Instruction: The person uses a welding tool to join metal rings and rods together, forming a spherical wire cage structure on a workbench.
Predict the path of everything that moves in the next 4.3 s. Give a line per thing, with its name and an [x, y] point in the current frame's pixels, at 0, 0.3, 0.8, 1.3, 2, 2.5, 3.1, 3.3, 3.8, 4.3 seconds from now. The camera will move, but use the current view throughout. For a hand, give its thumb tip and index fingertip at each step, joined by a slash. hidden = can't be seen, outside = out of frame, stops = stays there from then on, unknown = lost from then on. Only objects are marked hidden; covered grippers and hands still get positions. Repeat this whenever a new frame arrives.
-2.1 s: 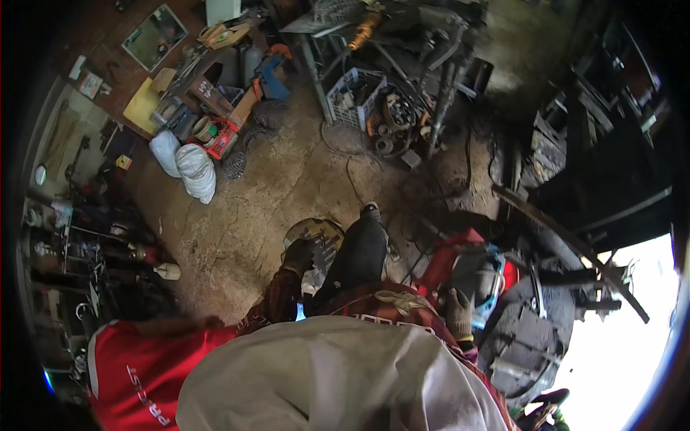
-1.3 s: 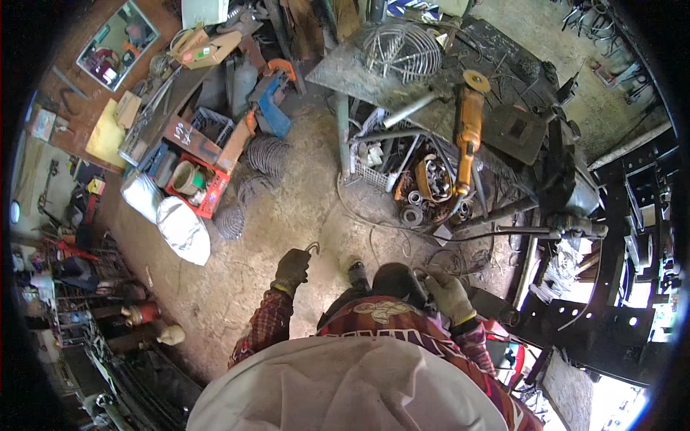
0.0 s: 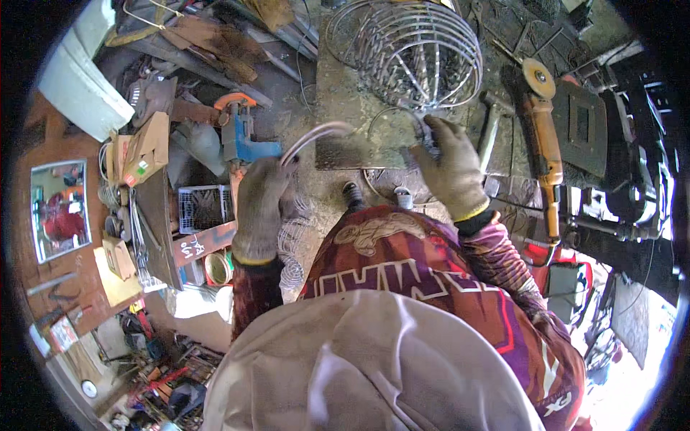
large curved metal rod: [320, 127] [355, 95] [383, 98] [391, 114] [436, 73] [436, 57] stops
medium curved metal rod: [322, 133] [353, 101] [380, 103] [387, 119] [401, 129] stops
metal-handled hammer: [491, 127] [491, 127] [491, 127] [491, 127] [491, 127] [491, 127] [491, 127] [491, 127] [495, 130] [507, 114]
left hand: [284, 170]/[292, 169] [300, 110]/[321, 119] [339, 100]/[349, 106] [348, 118]/[348, 99] [353, 130]/[359, 113] [347, 138]/[355, 111] [390, 95]/[383, 101] stops
right hand: [419, 146]/[432, 116] [399, 135]/[406, 118] [417, 133]/[410, 135] [423, 152]/[420, 150] [474, 129]/[468, 124] [476, 110]/[469, 108] [476, 105]/[474, 103] [482, 108]/[487, 100] [485, 156]/[504, 139] [497, 135]/[505, 121]

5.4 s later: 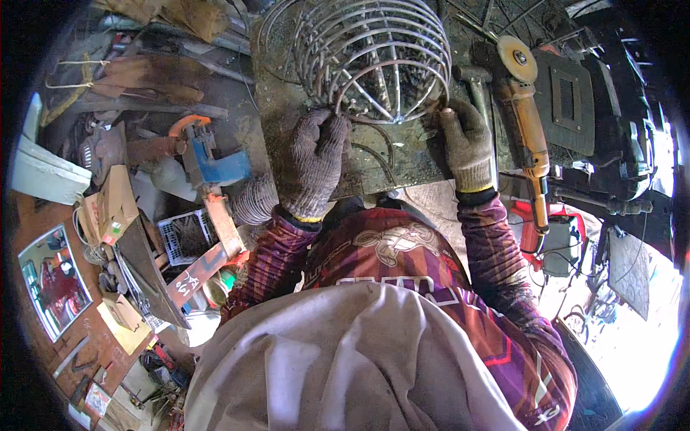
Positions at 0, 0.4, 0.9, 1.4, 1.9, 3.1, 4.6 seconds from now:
large curved metal rod: [391, 61] [388, 62] [380, 62] [383, 63] [378, 68] outside [381, 41]
medium curved metal rod: [368, 149] [368, 149] [343, 149] [277, 130] [242, 82] [268, 96] [365, 142]
left hand: [339, 124]/[338, 119] [290, 133]/[285, 122] [312, 156]/[314, 137] [237, 161]/[232, 156] [228, 133]/[225, 126] [227, 149]/[228, 140] [324, 156]/[322, 145]
right hand: [445, 111]/[443, 104] [443, 110]/[441, 103] [438, 110]/[436, 103] [438, 108]/[435, 102] [442, 111]/[437, 108] outside [448, 98]/[442, 91]

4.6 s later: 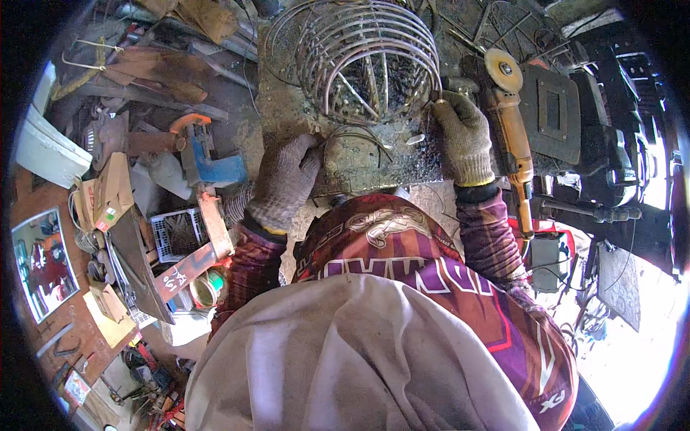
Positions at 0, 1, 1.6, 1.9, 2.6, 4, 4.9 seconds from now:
large curved metal rod: [381, 51] [381, 49] [381, 52] [381, 50] [383, 51] [287, 26] hidden
left hand: [320, 153]/[318, 142] [327, 104]/[318, 99] [321, 115]/[317, 105] [326, 113]/[320, 103] [331, 106]/[318, 95] [265, 68]/[261, 69] [312, 162]/[307, 147]
right hand: [438, 105]/[434, 99] [434, 106]/[447, 90] [430, 105]/[434, 98] [429, 106]/[430, 99] [429, 103]/[431, 97] [425, 119]/[428, 110] [392, 158]/[400, 155]

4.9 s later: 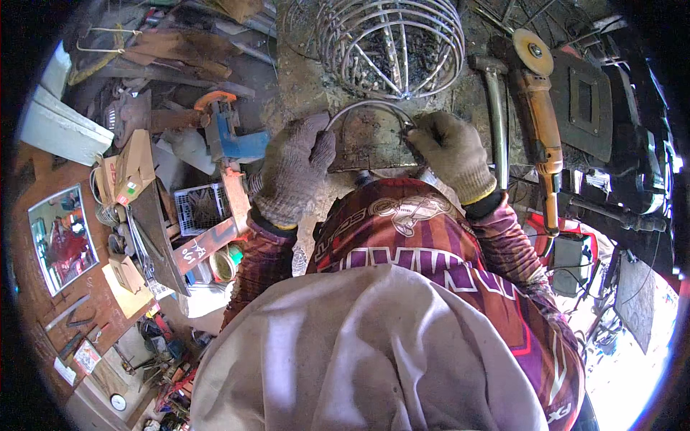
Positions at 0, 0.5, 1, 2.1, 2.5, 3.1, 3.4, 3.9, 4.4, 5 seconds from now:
medium curved metal rod: [369, 102] [410, 42] [400, 33] [405, 35] stops
left hand: [329, 136]/[324, 121] [357, 87]/[354, 77] [332, 85]/[331, 76] [350, 90]/[345, 83] [347, 88]/[345, 82] [350, 92]/[346, 83] [350, 93]/[347, 83] [347, 98]/[345, 87] [340, 100]/[345, 86] [349, 95]/[344, 85]
right hand: [414, 136]/[423, 134] [459, 89]/[457, 88] [452, 79]/[452, 76] [448, 89]/[448, 84] [449, 93]/[448, 90] [451, 95]/[451, 90] [451, 94]/[449, 91] [452, 93]/[449, 91] [455, 93]/[452, 87] [486, 89]/[465, 82]

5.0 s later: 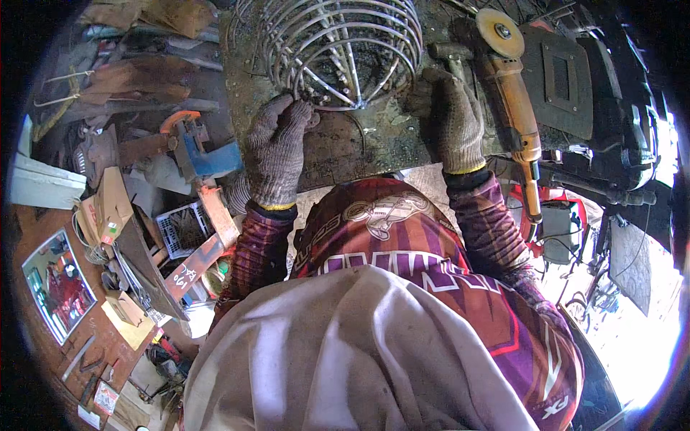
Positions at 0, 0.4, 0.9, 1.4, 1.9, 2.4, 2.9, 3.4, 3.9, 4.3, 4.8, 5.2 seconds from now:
medium curved metal rod: [354, 41] [356, 43] [355, 44] [355, 49] [356, 52] [357, 53] [357, 52] [359, 48] [363, 57] [342, 65] [341, 53] [339, 42]
left hand: [303, 109]/[297, 98] [306, 111]/[297, 98] [302, 108]/[299, 97] [303, 109]/[302, 99] [304, 110]/[303, 102] [304, 111]/[301, 102] [305, 113]/[299, 102] [305, 109]/[296, 101] [300, 103]/[297, 101] [290, 106]/[297, 111] [285, 106]/[293, 109] [295, 102]/[295, 96]
right hand: [450, 82]/[427, 75] [413, 89]/[409, 85] [414, 92]/[411, 87] [414, 94]/[411, 89] [415, 94]/[411, 90] [416, 94]/[413, 88] [432, 96]/[439, 83] [455, 136]/[455, 117] [516, 184]/[522, 172] [581, 230]/[580, 222] [589, 170]/[592, 164] [595, 176]/[603, 175]

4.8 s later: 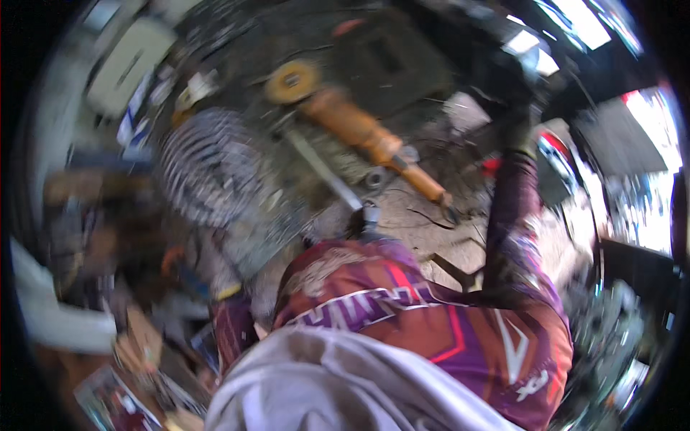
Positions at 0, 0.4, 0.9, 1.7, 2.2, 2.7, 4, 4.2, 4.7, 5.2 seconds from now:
welding electrode holder with rod: [530, 92] [542, 96] [587, 158] [329, 22] [325, 50] [328, 49] [330, 53] stops
left hand: [205, 233]/[213, 232] [209, 228]/[210, 223] [216, 224]/[220, 221] [212, 230]/[212, 224] [223, 232]/[216, 224] stops
right hand: [502, 103]/[502, 95] [513, 103]/[521, 95] [566, 162]/[564, 169] [349, 86]/[358, 66] [348, 111]/[351, 87] [351, 112]/[357, 87] [352, 114]/[360, 93] [353, 114]/[360, 92] [356, 115]/[364, 92] [355, 117]/[360, 96]

